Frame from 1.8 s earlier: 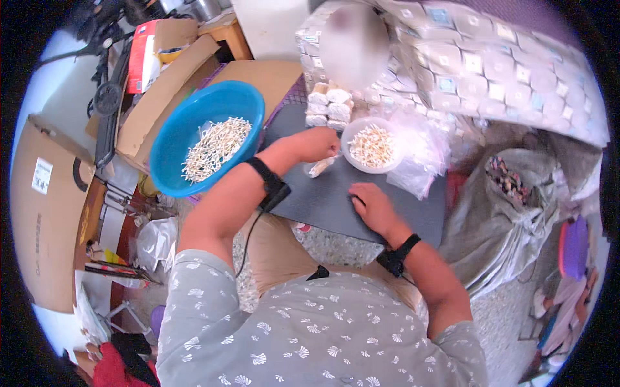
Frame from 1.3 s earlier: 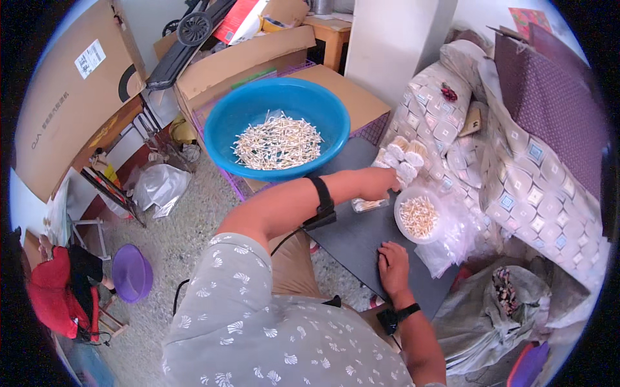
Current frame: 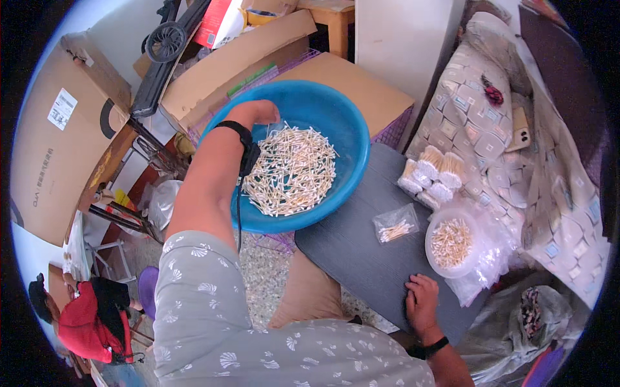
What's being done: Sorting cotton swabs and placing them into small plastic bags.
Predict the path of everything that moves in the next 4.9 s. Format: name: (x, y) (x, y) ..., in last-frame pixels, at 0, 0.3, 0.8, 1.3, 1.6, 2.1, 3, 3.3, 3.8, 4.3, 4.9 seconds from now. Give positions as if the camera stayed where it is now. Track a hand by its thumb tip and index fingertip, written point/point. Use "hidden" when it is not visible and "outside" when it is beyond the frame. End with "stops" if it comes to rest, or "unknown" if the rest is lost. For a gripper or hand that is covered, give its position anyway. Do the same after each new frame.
bunch of empty clear zip bags: (275, 127) (279, 130) (275, 134) (288, 165) (287, 171) (265, 143) (284, 155) (291, 157) (305, 164) (296, 143) (306, 154)
left hand: (275, 122)/(274, 121) (278, 130)/(279, 128) (280, 118)/(272, 120) (296, 156)/(308, 158) (295, 168)/(308, 152) (276, 140)/(277, 136) (291, 146)/(290, 142) (295, 147)/(297, 143) (315, 173)/(314, 155) (293, 136)/(290, 135) (307, 138)/(307, 152)

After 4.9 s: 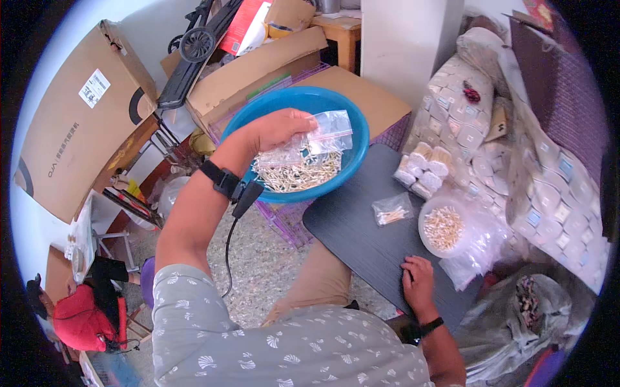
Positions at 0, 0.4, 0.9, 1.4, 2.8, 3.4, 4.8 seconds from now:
bunch of empty clear zip bags: (315, 138) (395, 217) (425, 258) (401, 259) (399, 277) (408, 278) (424, 267)
left hand: (316, 125)/(316, 137) (395, 206)/(400, 215) (432, 247)/(437, 252) (396, 241)/(399, 246) (407, 263)/(396, 274) (404, 275)/(399, 275) (418, 252)/(412, 251)
right hand: (406, 272)/(406, 267) (424, 253)/(422, 241) (449, 271)/(440, 260) (425, 272)/(429, 262) (419, 286)/(422, 274) (429, 275)/(430, 275) (437, 273)/(433, 267)

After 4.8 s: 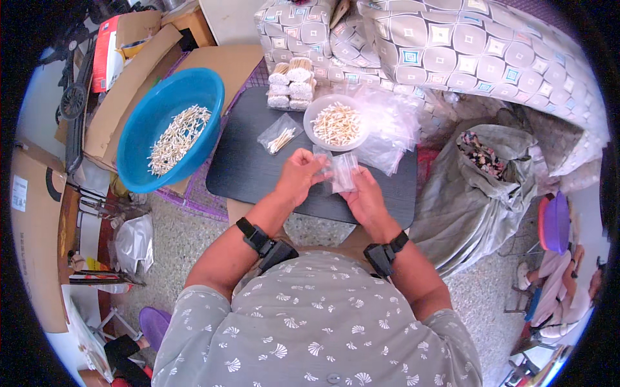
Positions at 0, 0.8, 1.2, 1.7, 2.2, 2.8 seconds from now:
bunch of empty clear zip bags: (337, 170) (348, 168) (350, 189) (393, 155) (383, 150) (390, 153)
small white bowl of cotton swabs: (336, 123) (336, 123) (336, 123) (333, 122) (322, 149) (340, 148)
left hand: (321, 159)/(314, 161) (315, 159)/(313, 158) (344, 194)/(347, 186) (319, 138)/(322, 142) (299, 169)/(304, 167) (318, 160)/(322, 162)
right hand: (355, 169)/(349, 166) (368, 166)/(364, 166) (365, 186)/(363, 186) (406, 153)/(402, 153) (388, 146)/(391, 148) (395, 161)/(403, 142)

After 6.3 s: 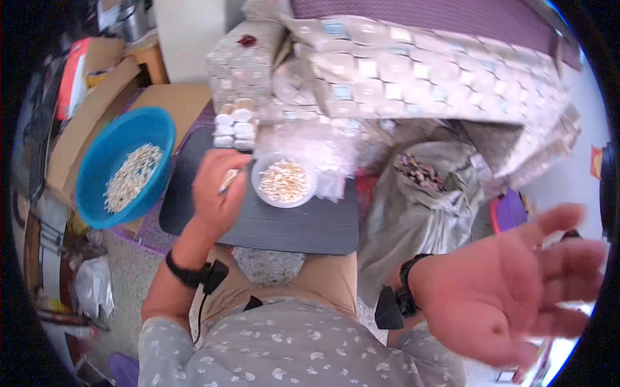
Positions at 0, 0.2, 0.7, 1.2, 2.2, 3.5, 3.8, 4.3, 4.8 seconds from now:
wooden cotton swab: hidden hidden hidden (273, 165) (272, 210) (274, 216) (276, 214) (270, 215) (267, 217)
left hand: (234, 181)/(239, 167) (238, 179)/(239, 172) (280, 175)/(279, 168) (273, 170)/(270, 169) (270, 211)/(272, 210) (263, 213)/(267, 213) (274, 225)/(273, 220) (268, 215)/(273, 215) (264, 215)/(268, 213)
right hand: (510, 362)/(572, 312) (320, 351)/(280, 341) (292, 361)/(231, 359) (296, 210)/(287, 202) (279, 218)/(277, 213) (277, 220)/(281, 218) (278, 220)/(280, 218) (271, 224)/(273, 221) (272, 224)/(273, 220)

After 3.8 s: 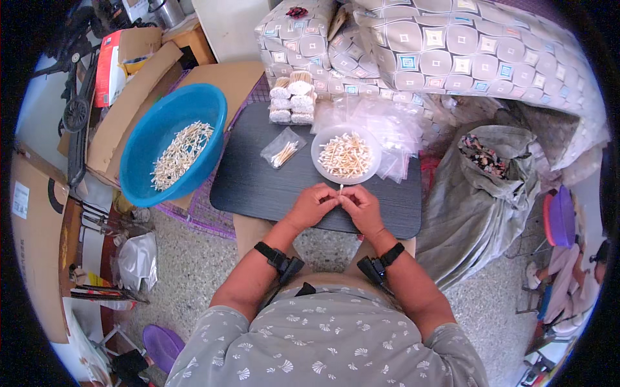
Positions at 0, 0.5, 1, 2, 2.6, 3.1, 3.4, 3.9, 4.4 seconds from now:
wooden cotton swab: (340, 192) (333, 192) (330, 193) (317, 179) (310, 174) (312, 176) (313, 176) (311, 176) (306, 175)
wooden cotton swab: hidden hidden hidden hidden hidden hidden hidden (343, 157) (341, 175)
left hand: (337, 202)/(336, 198) (332, 192)/(337, 193) (327, 191)/(332, 189) (314, 172)/(319, 175) (317, 177)/(315, 174) (319, 178)/(318, 175) (318, 178)/(319, 174) (318, 179)/(319, 175) (315, 179)/(318, 169)
right hand: (341, 197)/(344, 196) (334, 201)/(337, 199) (335, 201)/(337, 198) (342, 199)/(344, 196) (329, 162)/(327, 157) (326, 167)/(329, 167) (327, 169)/(329, 167) (343, 155)/(344, 156) (350, 163)/(348, 168)

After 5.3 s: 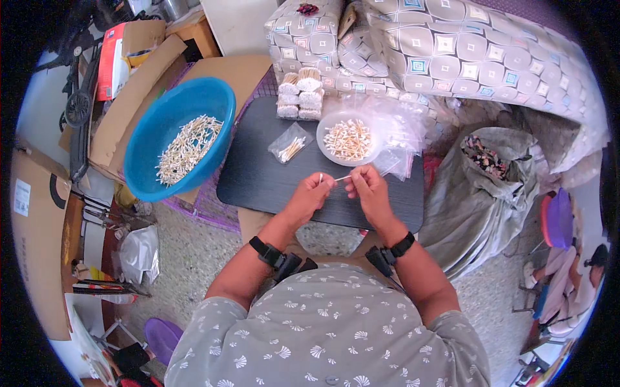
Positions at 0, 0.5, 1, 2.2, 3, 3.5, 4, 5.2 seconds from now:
wooden cotton swab: (343, 178) (339, 182) (337, 185) (334, 184) (323, 175) hidden hidden hidden
left hand: (333, 180)/(337, 186) (335, 179)/(338, 175) (329, 179)/(335, 180) (333, 184)/(339, 183) (327, 173)/(333, 181) outside outside outside
right hand: (356, 173)/(353, 176) (344, 189)/(342, 188) (343, 191)/(345, 189) (336, 193)/(339, 194) (339, 193)/(342, 191) (338, 191)/(339, 191) (337, 193)/(337, 192) (356, 132)/(357, 132)

